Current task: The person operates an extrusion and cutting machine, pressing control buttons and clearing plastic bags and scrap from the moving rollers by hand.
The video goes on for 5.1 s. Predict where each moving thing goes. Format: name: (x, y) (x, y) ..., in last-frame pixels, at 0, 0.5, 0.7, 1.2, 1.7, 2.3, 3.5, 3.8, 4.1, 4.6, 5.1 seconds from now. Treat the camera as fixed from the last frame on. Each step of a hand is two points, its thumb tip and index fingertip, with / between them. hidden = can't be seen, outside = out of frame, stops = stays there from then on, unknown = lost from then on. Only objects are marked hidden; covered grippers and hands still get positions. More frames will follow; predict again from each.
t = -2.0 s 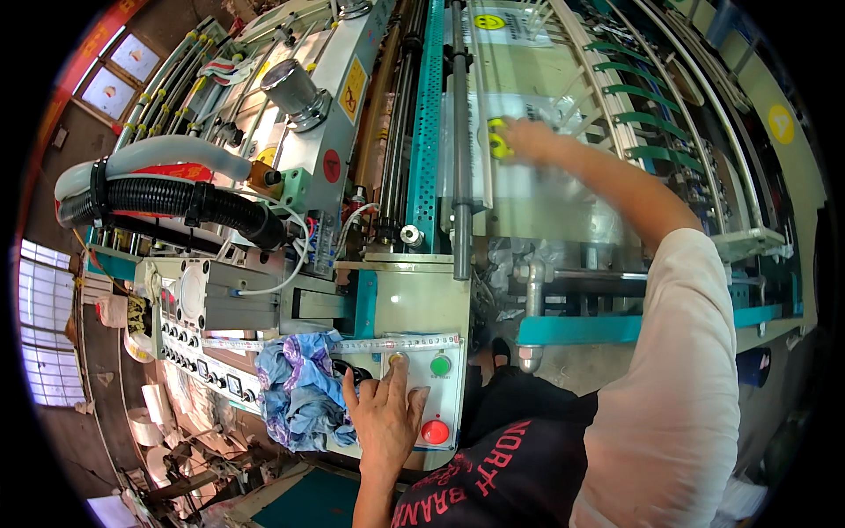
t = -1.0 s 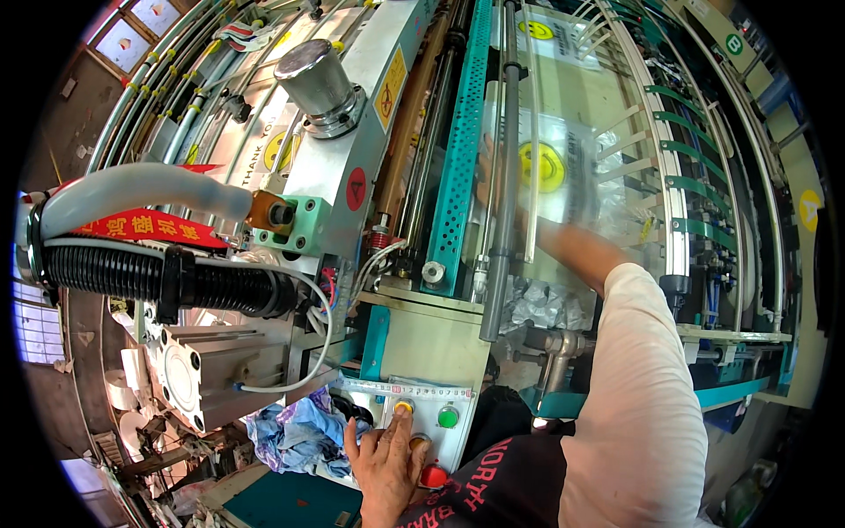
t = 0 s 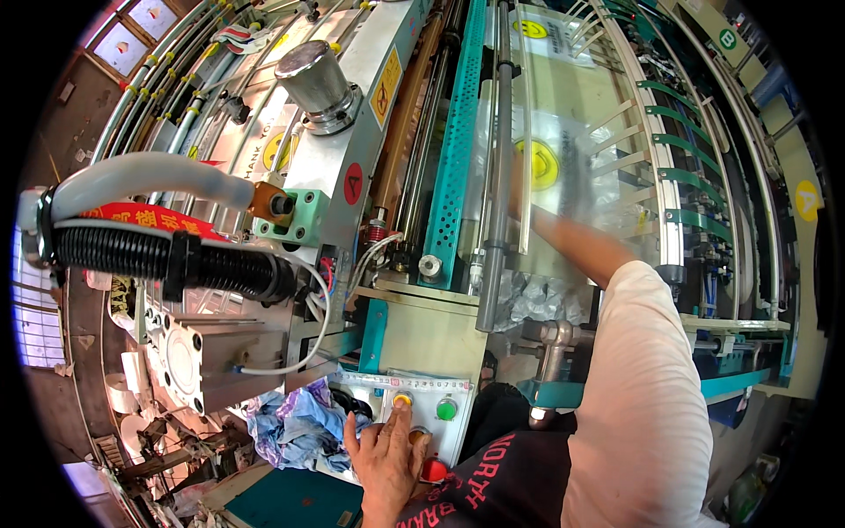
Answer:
clear plastic bag with yellow smiley print: (548, 165) (551, 149) (564, 149) (634, 120) (635, 123) (652, 147) (667, 138) (659, 142) (661, 153) (655, 156) (654, 125)
left hand: (422, 439)/(403, 406) (420, 429)/(405, 403) (420, 429)/(405, 404) (421, 426)/(404, 401) (441, 415)/(424, 392) (441, 420)/(424, 395) (412, 450)/(395, 433) (437, 459)/(429, 436) (436, 457)/(430, 432) (428, 459)/(424, 436) (405, 458)/(401, 440)
right hand: (487, 168)/(494, 150) (595, 162)/(594, 161) (637, 125)/(639, 123) (753, 128)/(742, 123) (755, 121)/(741, 110) (759, 132)/(744, 126) (758, 129)/(749, 128) (761, 134)/(755, 134) (756, 134)/(750, 137) (746, 124)/(737, 124) unknown

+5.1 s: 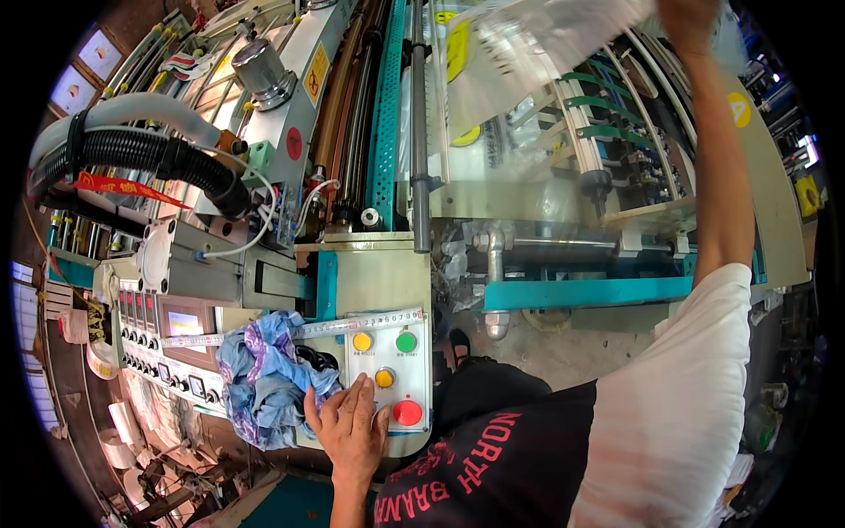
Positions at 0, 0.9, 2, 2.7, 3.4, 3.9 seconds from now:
clear plastic bag with yellow smiley print: (528, 53) (488, 83) (627, 350) (577, 289) (531, 458) (534, 477)
left hand: (379, 408)/(368, 382) (379, 408)/(368, 386) (414, 429)/(421, 418) (449, 385)/(416, 347) (440, 369)/(425, 341) (500, 491)/(520, 436)

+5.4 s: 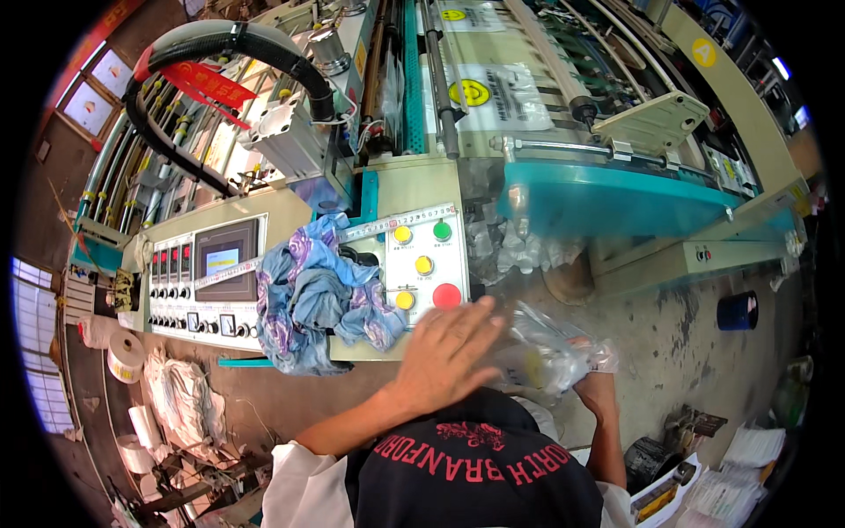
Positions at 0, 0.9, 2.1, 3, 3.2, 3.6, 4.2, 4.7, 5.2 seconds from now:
clear plastic bag with yellow smiley print: (548, 354) (457, 274) (425, 289) (452, 302) (453, 306) (449, 318) (443, 341) (444, 319) (450, 301)
left hand: (492, 371)/(497, 319) (423, 309)/(409, 283) (375, 334)/(350, 319) (422, 331)/(388, 322) (421, 335)/(391, 332) (422, 353)/(386, 350) (415, 378)/(387, 371) (392, 365)/(378, 352) (423, 334)/(394, 326)
right hand: (563, 371)/(569, 346) (422, 91)/(424, 86) (399, 119)/(408, 116) (400, 79)/(391, 72) (399, 77)/(394, 71) (406, 68)/(406, 66) (390, 74)/(396, 72) (408, 97)/(411, 98) (411, 107)/(417, 106)

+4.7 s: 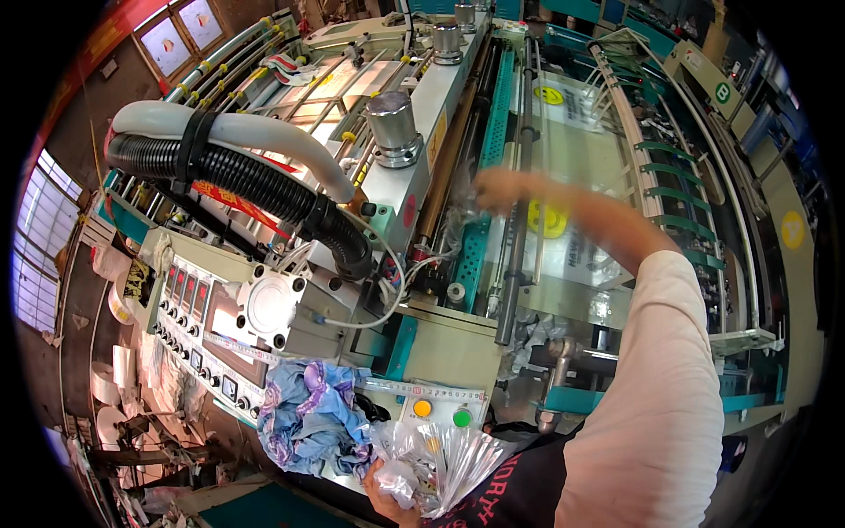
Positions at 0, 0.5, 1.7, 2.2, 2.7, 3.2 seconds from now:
clear plastic bag with yellow smiley print: (436, 462) (446, 462) (455, 458) (450, 458) (439, 453) (477, 527)
crumpled clear plastic film scrap: (461, 205) (460, 213) (476, 182) (470, 215) (489, 182) (467, 329)
left hand: (375, 491)/(367, 467) (411, 479)/(387, 471) (432, 469)/(395, 464) (424, 467)/(387, 460) (398, 470)/(373, 465) outside/(426, 520)
right hand: (480, 208)/(483, 208) (480, 230)/(487, 230) (498, 147)/(495, 153) (483, 176)/(482, 187) (530, 140)/(537, 140) (555, 507)/(553, 502)

